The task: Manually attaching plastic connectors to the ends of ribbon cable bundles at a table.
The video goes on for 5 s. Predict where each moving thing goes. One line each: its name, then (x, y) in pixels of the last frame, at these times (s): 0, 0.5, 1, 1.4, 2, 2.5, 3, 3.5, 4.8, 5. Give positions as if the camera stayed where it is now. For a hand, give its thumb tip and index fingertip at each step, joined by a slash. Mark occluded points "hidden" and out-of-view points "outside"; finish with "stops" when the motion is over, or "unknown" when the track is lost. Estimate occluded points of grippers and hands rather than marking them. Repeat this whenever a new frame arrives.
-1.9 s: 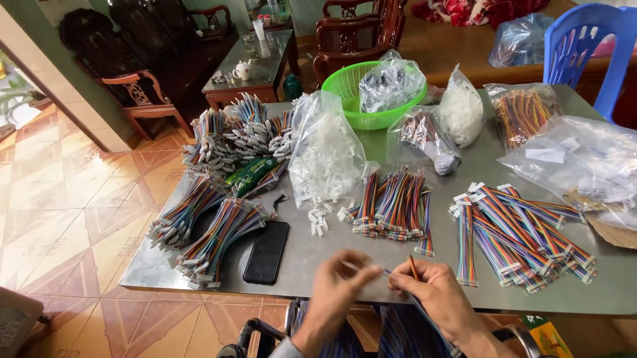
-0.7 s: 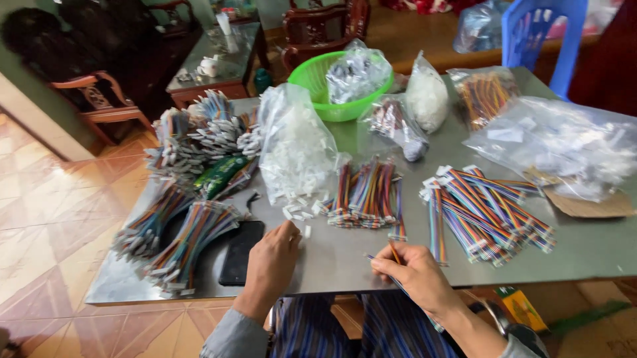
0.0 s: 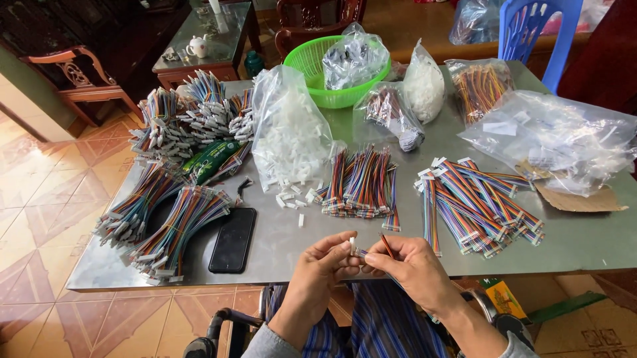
rainbow ribbon cable: (398, 283) (398, 284) (398, 284) (400, 285) (401, 285) (402, 284) (402, 285) (401, 283) (394, 294) (392, 300)
left hand: (350, 245)/(356, 233) (354, 247)/(360, 236) (355, 249)/(360, 241) (355, 249)/(361, 240) (357, 253)/(360, 238) (361, 252)/(367, 240) (358, 251)/(367, 240) (357, 247)/(362, 236) (354, 245)/(349, 263) (357, 243)/(351, 261)
right hand: (365, 256)/(365, 267) (364, 257)/(368, 270) (365, 256)/(377, 273) (367, 257)/(375, 271) (369, 256)/(380, 269) (369, 252)/(377, 268) (367, 259)/(371, 270) (366, 256)/(371, 267) (361, 263)/(366, 274) (361, 259)/(373, 276)

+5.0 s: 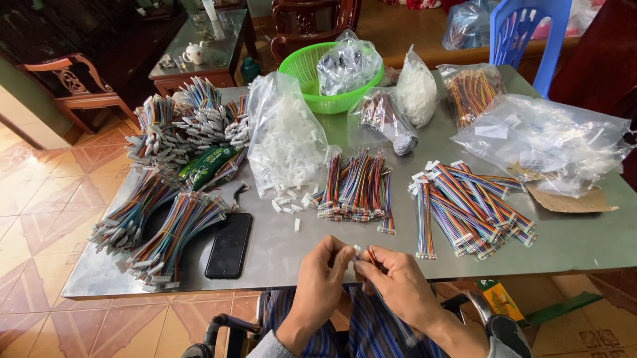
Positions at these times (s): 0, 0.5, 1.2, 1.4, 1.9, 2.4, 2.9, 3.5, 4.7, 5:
rainbow ribbon cable: (386, 301) (381, 271) (360, 250) (360, 250) (370, 268) (368, 305) (375, 313) (382, 301) (395, 299) (399, 300)
small white plastic connector: (356, 251) (377, 221) (354, 194) (358, 194) (367, 220) hidden hidden (337, 288) (350, 252) (353, 254)
left hand: (352, 246)/(346, 264) (391, 308)/(376, 316) (371, 283)/(359, 293) (369, 284)/(357, 293) (378, 312)/(361, 317) (362, 256)/(353, 259) (361, 256)/(353, 260) (360, 255)/(356, 265) (346, 252)/(351, 246) (350, 253)/(354, 248)
right hand: (355, 262)/(368, 279) (374, 232)/(369, 238) (360, 266)/(362, 267) (361, 262)/(362, 264) (375, 239)/(372, 242) (354, 264)/(355, 273) (356, 271)/(363, 282) (361, 263)/(361, 271) (368, 253)/(363, 258) (366, 255)/(361, 260)

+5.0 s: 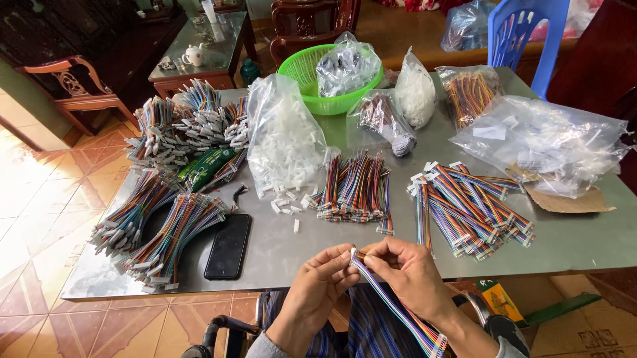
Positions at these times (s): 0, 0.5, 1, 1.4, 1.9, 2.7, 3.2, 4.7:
right hand: (366, 257)/(360, 262) (367, 256)/(366, 264) (371, 258)/(372, 268) (372, 258)/(372, 266) (372, 257)/(372, 267) (370, 256)/(366, 266) (369, 257)/(364, 264) (365, 260)/(368, 273)

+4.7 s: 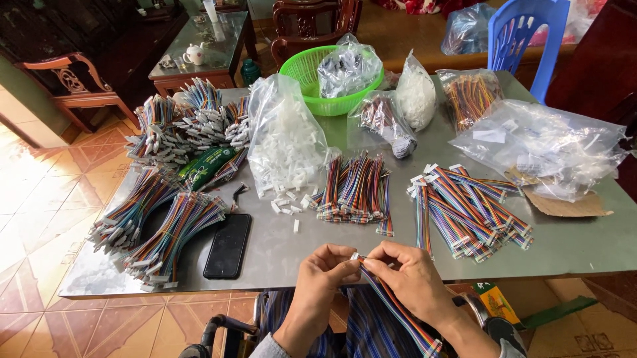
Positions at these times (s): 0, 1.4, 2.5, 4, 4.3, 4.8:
rainbow ribbon cable: (397, 305) (399, 304) (394, 305) (387, 295) (387, 301) (380, 299)
left hand: (359, 260)/(354, 255) (356, 266)/(356, 254) (357, 263)/(355, 254) (346, 249)/(342, 272) (345, 249)/(341, 270) (343, 245)/(339, 267)
right hand: (364, 261)/(367, 274) (363, 260)/(360, 267) (363, 262)/(361, 270) (353, 276)/(352, 278) (354, 273)/(356, 282) (350, 272)/(354, 283)

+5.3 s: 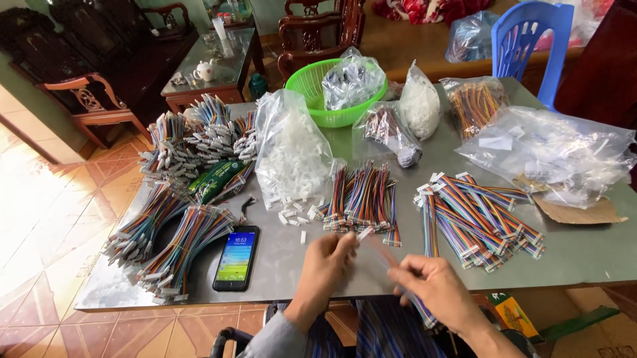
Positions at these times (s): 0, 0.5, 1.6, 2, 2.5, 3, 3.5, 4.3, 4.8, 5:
rainbow ribbon cable: (400, 276) (414, 260) (433, 221) stops
rainbow ribbon cable: hidden hidden (347, 249) (356, 244) (368, 255) (373, 283) (368, 317) (377, 311) (392, 297) (393, 293)
small white plastic connector: (364, 234) (392, 216) (404, 195) stops
left hand: (353, 234)/(354, 255) (355, 199)/(353, 208) (346, 268)/(349, 276) (355, 279)/(355, 290) (360, 288)/(359, 297) (364, 318)/(358, 323) (356, 276)/(352, 278) (345, 265)/(341, 281) (308, 237)/(303, 237) (324, 247)/(319, 250)
right hand: (391, 276)/(392, 288) (407, 256)/(414, 274) (403, 237)/(405, 223) (355, 277)/(357, 283) (354, 280)/(351, 279) (364, 266)/(365, 263) (347, 284)/(352, 295) (348, 276)/(348, 286) (366, 269)/(364, 277) (364, 265)/(376, 279)

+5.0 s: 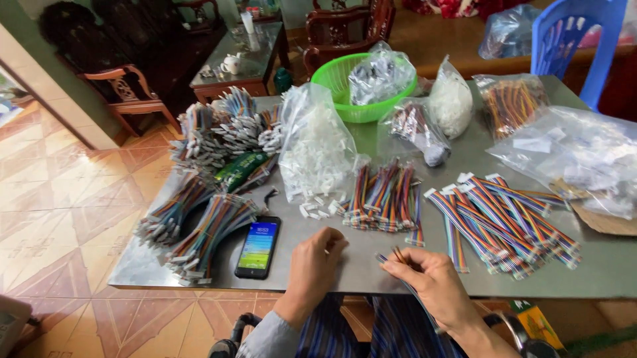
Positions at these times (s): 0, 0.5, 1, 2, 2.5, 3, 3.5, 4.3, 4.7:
small white plastic connector: (327, 240) (366, 261) (368, 257) (372, 262) (373, 266) (376, 267) (379, 263) (375, 261) (380, 258)
left hand: (345, 242)/(339, 245) (370, 263)/(369, 259) (365, 257)/(372, 248) (368, 260)/(376, 250) (372, 270)/(377, 254) (374, 268)/(380, 257) (373, 267)/(378, 256) (375, 261)/(378, 269) (377, 258)/(380, 268)
right hand: (385, 262)/(397, 278) (386, 265)/(382, 271) (382, 270)/(381, 281) (381, 272)/(389, 287) (384, 274)/(392, 289) (384, 270)/(391, 287) (381, 274)/(387, 287) (379, 270)/(378, 281) (382, 267)/(380, 277)

